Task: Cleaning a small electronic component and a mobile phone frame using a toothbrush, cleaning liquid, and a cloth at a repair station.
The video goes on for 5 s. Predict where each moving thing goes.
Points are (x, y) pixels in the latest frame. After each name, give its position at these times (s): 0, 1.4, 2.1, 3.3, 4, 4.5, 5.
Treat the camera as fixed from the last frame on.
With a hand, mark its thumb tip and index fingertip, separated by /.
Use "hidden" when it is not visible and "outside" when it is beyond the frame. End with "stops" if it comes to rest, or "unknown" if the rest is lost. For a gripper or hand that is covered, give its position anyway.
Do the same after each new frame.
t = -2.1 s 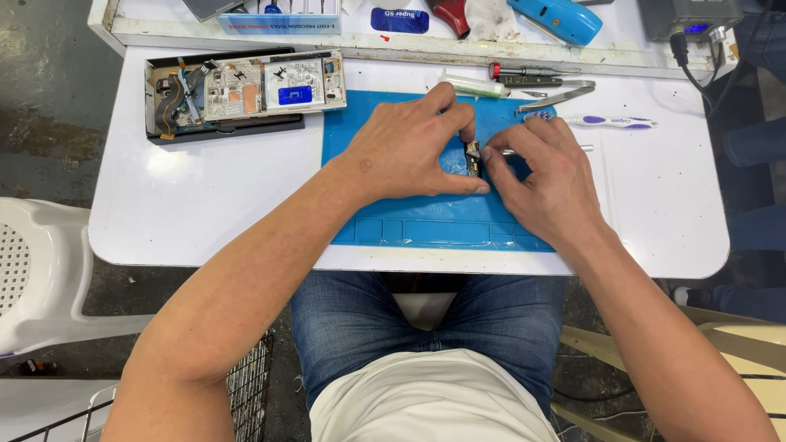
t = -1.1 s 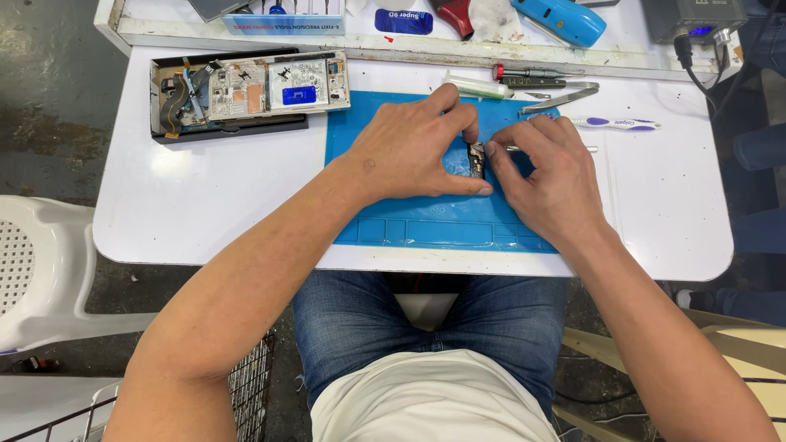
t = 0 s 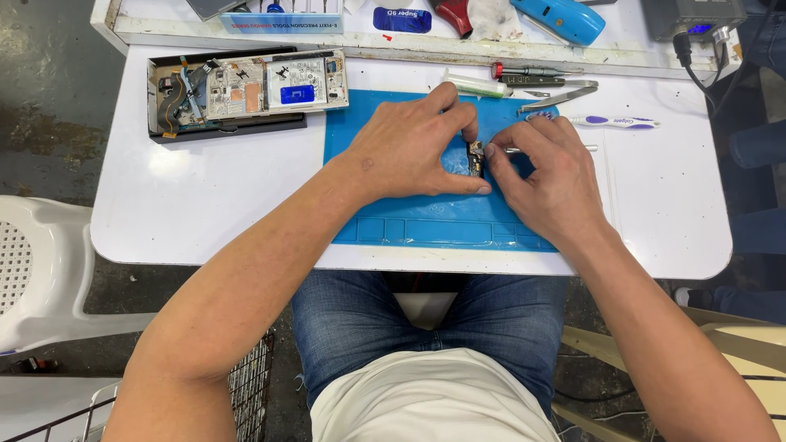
small black circuit board: (475, 158) (474, 159) (476, 159) (468, 138) (470, 131) (487, 137) (472, 148)
silver craft knife: (536, 150) (540, 145) (540, 148) (556, 144) (565, 149) (572, 146) (572, 150)
left hand: (485, 189)/(466, 141) (483, 189)/(467, 142) (484, 189)/(466, 142) (464, 174)/(475, 119) (467, 133)/(479, 125) (473, 150)/(482, 148) (443, 160)/(469, 149)
right hand: (495, 147)/(495, 151) (491, 146)/(489, 141) (490, 148)/(493, 145) (548, 150)/(539, 136) (556, 151)/(550, 134) (563, 148)/(556, 127) (554, 154)/(547, 133)

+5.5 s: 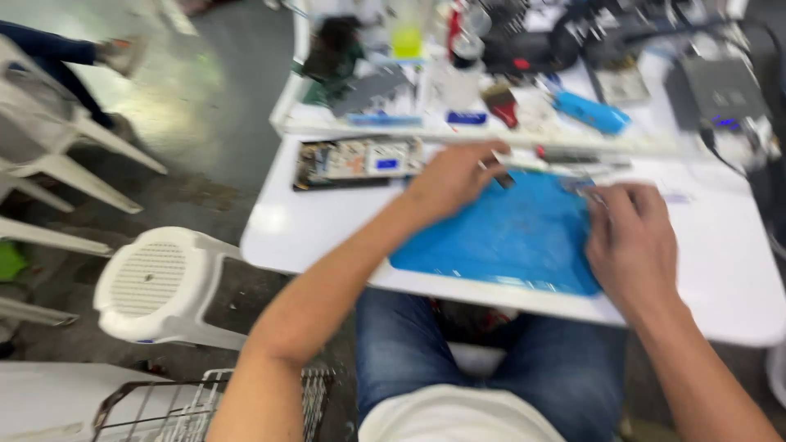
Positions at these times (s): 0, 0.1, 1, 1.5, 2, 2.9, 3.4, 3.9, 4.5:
small black circuit board: (500, 174) (505, 174) (499, 181) (499, 181) (491, 195) (491, 195) (495, 192) (393, 280) (303, 393)
white and purple toothbrush: (639, 194) (639, 194) (633, 190) (638, 181) (611, 156) (509, 63) (598, 115) (445, 249) (320, 358)
left hand: (506, 168)/(506, 154) (509, 165)/(509, 159) (498, 172)/(505, 167) (494, 172)/(499, 175) (490, 173)/(489, 158) (466, 54)/(465, 36) (494, 193)/(490, 180) (387, 287)/(398, 278) (301, 403)/(306, 388)
right hand: (598, 204)/(589, 188) (599, 209)/(587, 191) (638, 195)/(634, 183) (652, 186)/(644, 173) (615, 162)/(612, 152) (522, 62)/(520, 60) (605, 117)/(600, 115) (551, 211)/(539, 193) (312, 358)/(318, 356)

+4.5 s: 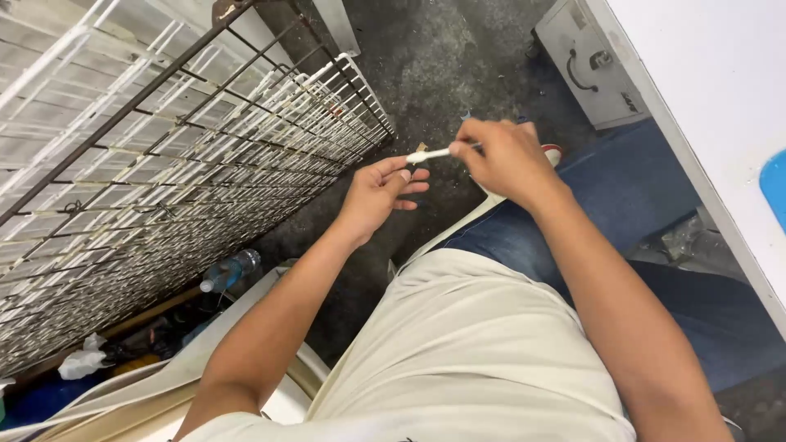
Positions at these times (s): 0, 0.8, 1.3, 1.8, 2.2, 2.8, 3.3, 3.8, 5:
small black circuit board: (410, 165) (419, 147) (423, 158) (422, 144) (426, 139) (424, 152) (428, 144) (419, 140) (740, 158)
white and purple toothbrush: (457, 149) (489, 119) (474, 140) (504, 107) (497, 115) (487, 129) (486, 126) (507, 112) outside
left hand: (406, 175)/(415, 161) (407, 163)/(414, 147) (418, 162)/(426, 149) (411, 164)/(418, 147) (418, 155)/(421, 135) (418, 163)/(423, 142) (421, 161)/(426, 140) (423, 155)/(424, 135) (734, 188)/(781, 144)
right hand: (456, 144)/(460, 147) (480, 116)/(488, 123) (464, 130)/(479, 134) (489, 104)/(507, 115) (487, 104)/(498, 120) (468, 128)/(486, 127) (472, 123)/(489, 125) (506, 105)/(514, 121) outside

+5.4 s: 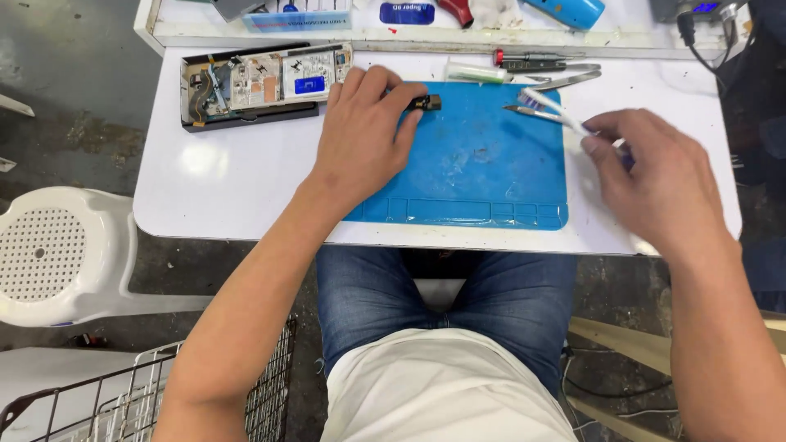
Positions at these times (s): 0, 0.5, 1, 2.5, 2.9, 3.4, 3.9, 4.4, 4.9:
white and purple toothbrush: (582, 129) (523, 155) (508, 173) (499, 190) (512, 186) (463, 198) (537, 170) (591, 146) (608, 149)
small white cloth: (491, 10) (491, 10) (491, 10) (491, 10) (491, 10) (491, 10) (491, 10) outside (502, 33)
left hand: (416, 114)/(418, 94) (366, 169)/(360, 146) (367, 171)/(358, 150) (365, 173)/(358, 153) (363, 173)/(357, 151) (364, 172)/(359, 151) (371, 160)/(370, 141) (493, 9)/(490, 2) outside/(459, 41)
right hand: (595, 141)/(593, 122) (544, 175)/(528, 147) (518, 188)/(507, 163) (501, 214)/(498, 183) (513, 211)/(509, 184) (478, 220)/(471, 197) (561, 176)/(537, 167) (610, 153)/(592, 144) (623, 158)/(606, 146)

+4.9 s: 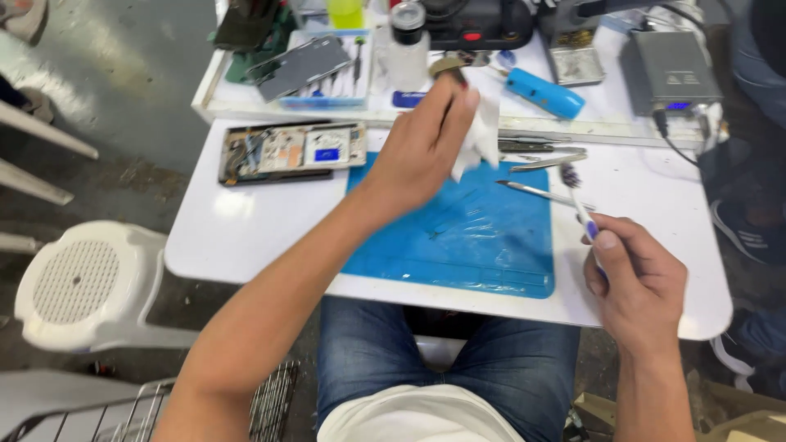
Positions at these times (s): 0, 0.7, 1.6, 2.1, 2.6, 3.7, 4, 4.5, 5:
white and purple toothbrush: (589, 226) (266, 395) (277, 382) (308, 387) (279, 370) (261, 393) (259, 404) (522, 112) (482, 139)
small white cloth: (479, 133) (239, 392) (241, 375) (277, 372) hidden (221, 381) (222, 377) (269, 376) (349, 335)
left hand: (472, 103)/(450, 132) (231, 380)/(248, 378) (220, 382)/(240, 355) (281, 367)/(272, 347) unknown
right hand: (602, 235)/(588, 223) (303, 375)/(292, 379) (317, 367)/(302, 366) (328, 372)/(318, 370) (286, 373)/(283, 369) (293, 377)/(285, 380) (296, 384)/(288, 395) (537, 118)/(534, 112) (387, 311)/(387, 310)

